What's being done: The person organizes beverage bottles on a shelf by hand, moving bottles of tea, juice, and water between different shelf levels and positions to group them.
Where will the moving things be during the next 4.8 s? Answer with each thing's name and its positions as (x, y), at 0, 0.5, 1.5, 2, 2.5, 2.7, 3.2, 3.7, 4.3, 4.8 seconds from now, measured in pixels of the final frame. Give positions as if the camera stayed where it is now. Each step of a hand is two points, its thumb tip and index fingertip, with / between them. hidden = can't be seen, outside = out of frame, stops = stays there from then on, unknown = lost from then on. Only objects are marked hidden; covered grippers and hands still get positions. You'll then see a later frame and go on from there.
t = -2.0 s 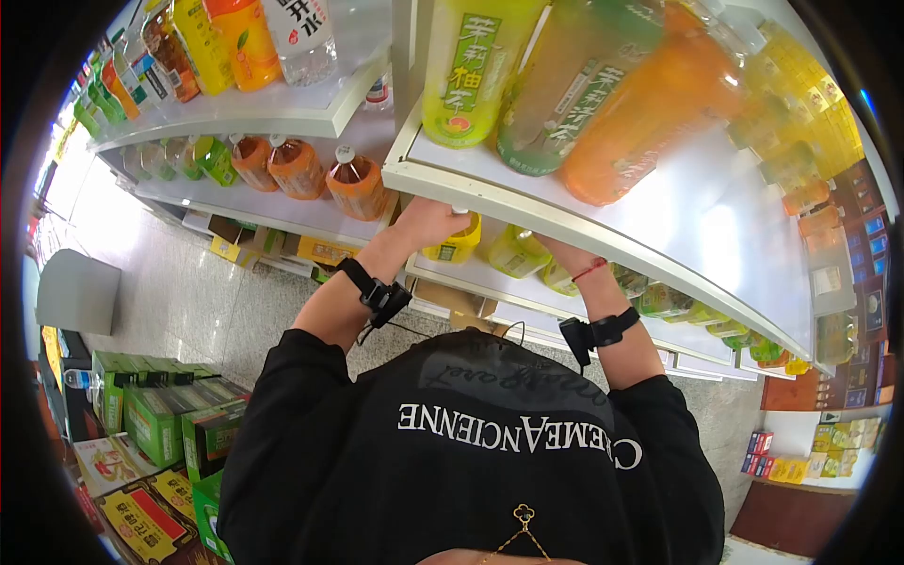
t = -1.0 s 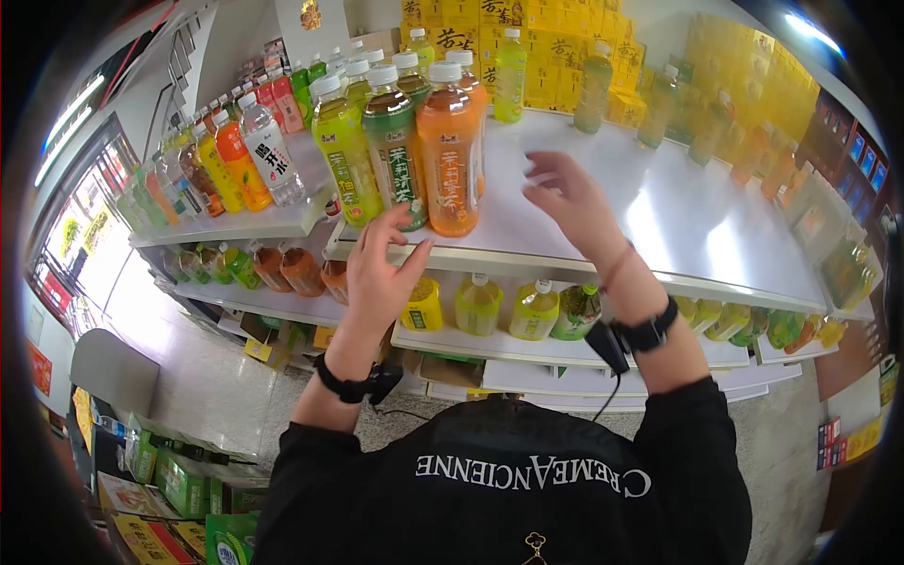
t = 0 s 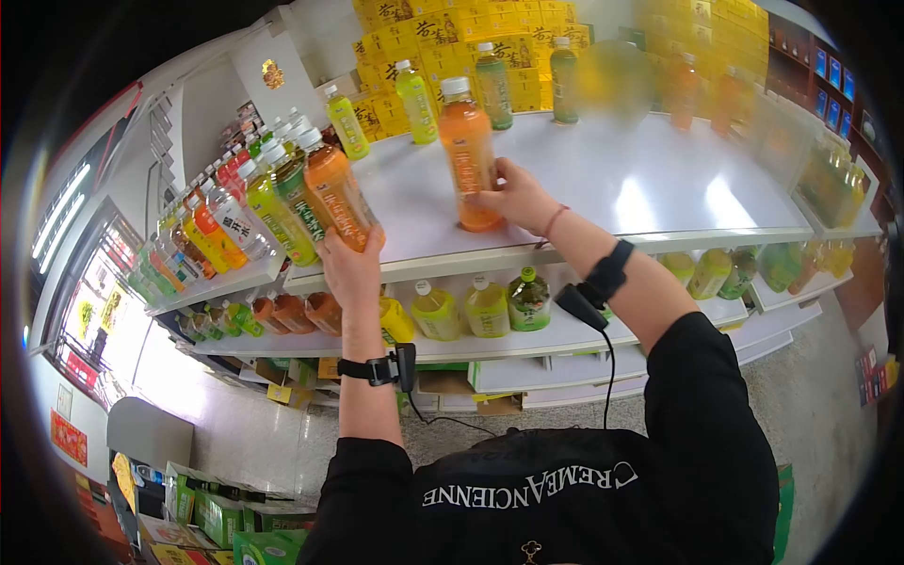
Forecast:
orange tea bottle: (336, 194) (336, 198) (491, 153) (749, 157) (773, 151) (774, 151) (774, 166) stops
orange tea bottle: (469, 158) (709, 150) (806, 174) stops
left hand: (378, 229)/(333, 230) (372, 224)/(331, 229) (525, 184)/(493, 175) (761, 197)/(734, 179) (783, 198)/(757, 173) (782, 197)/(757, 172) (763, 214)/(746, 177) (397, 260)/(359, 245) (338, 239)/(295, 234) (335, 237)/(301, 238)
right hand: (470, 197)/(484, 172) (705, 185)/(705, 163) (806, 194)/(800, 181) (802, 195)/(796, 179) (803, 194)/(798, 179) (802, 194)/(797, 179) (802, 197)/(799, 179) (809, 182)/(810, 171) (343, 209)/(357, 178) (347, 201)/(356, 176)

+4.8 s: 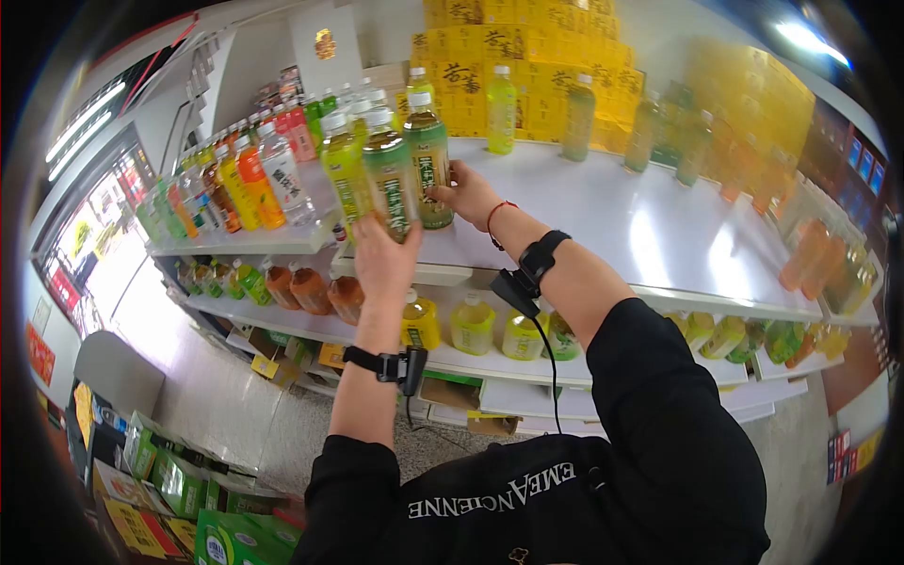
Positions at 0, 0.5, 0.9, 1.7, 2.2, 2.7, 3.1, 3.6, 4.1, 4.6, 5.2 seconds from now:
dark green label tea bottle: (390, 177) (472, 189) (670, 206) (733, 223) (736, 217) (732, 229) stops
dark green label tea bottle: (429, 162) (713, 209) (787, 246) (781, 245) stops
lime green pomelo tea bottle: (346, 172) (346, 172) (346, 172) (346, 172) (346, 172) (346, 172) (351, 179) (400, 172) (607, 190) (675, 216) (646, 202)
lime green pomelo tea bottle: (375, 163) (375, 163) (375, 163) (375, 163) (375, 163) (375, 163) (375, 163) (375, 163) (372, 161) (380, 160) (528, 183)
left hand: (416, 225)/(376, 215) (501, 238)/(464, 224) (679, 259)/(649, 235) (737, 268)/(710, 244) (731, 273)/(708, 245) (640, 276)/(621, 235) (374, 225)/(341, 212) (416, 235)/(389, 217) (388, 199)/(360, 186) (407, 199)/(384, 194) (548, 237)/(516, 223)
right hand: (433, 190)/(443, 168) (709, 239)/(706, 214) (780, 268)/(778, 247) (777, 265)/(772, 244) (771, 265)/(766, 249) (796, 272)/(798, 260) (564, 272)/(559, 246) (393, 221)/(418, 194) (590, 220)/(603, 203) (661, 237)/(671, 228) (632, 231)/(651, 215)

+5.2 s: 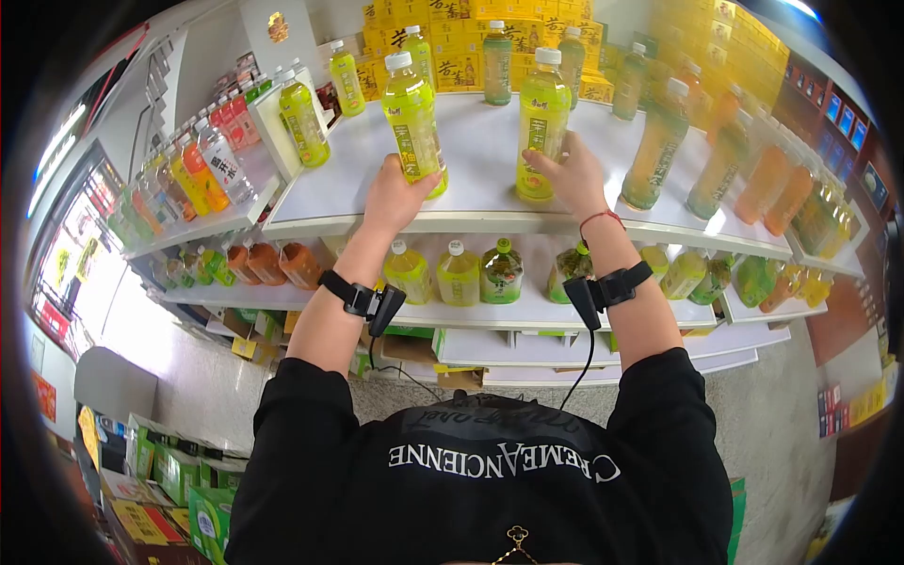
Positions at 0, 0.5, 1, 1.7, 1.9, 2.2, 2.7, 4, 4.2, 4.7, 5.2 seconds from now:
lime green pomelo tea bottle: (415, 127) (398, 128) (395, 121) (398, 129) stops
lime green pomelo tea bottle: (302, 121) (302, 121) (302, 121) (303, 121) (303, 116) (306, 117) (302, 126) (283, 154) stops
left hand: (437, 175)/(411, 167) (422, 173)/(389, 168) (422, 178)/(391, 170) (310, 153)/(285, 148) (322, 142)/(301, 138) (321, 139)/(308, 143) (311, 147)/(304, 154) (300, 181)/(279, 170) (300, 183)/(279, 171) (271, 193)/(239, 180) (327, 211)/(317, 180)
right hand: (526, 157)/(555, 142) (522, 160)/(545, 140) (530, 162)/(546, 145) (530, 158)/(543, 143) (527, 159)/(548, 142) (525, 156)/(547, 143) (526, 156)/(547, 143) (528, 162)/(546, 149) (530, 162)/(549, 146) (531, 158)/(549, 145) (545, 165)/(572, 147)

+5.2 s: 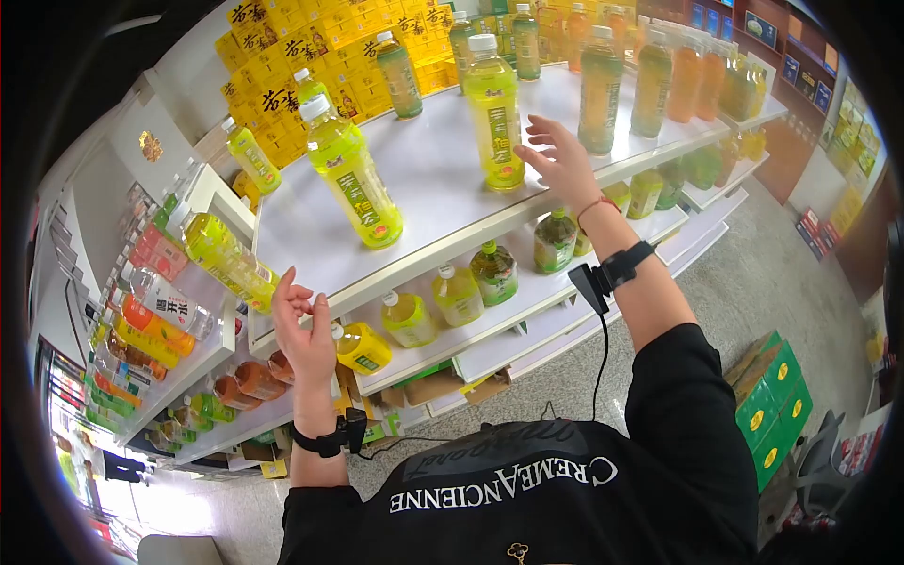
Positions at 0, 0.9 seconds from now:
left hand: (319, 299)/(291, 271) (645, 212)/(637, 181)
right hand: (517, 151)/(529, 123) (762, 321)/(763, 314)

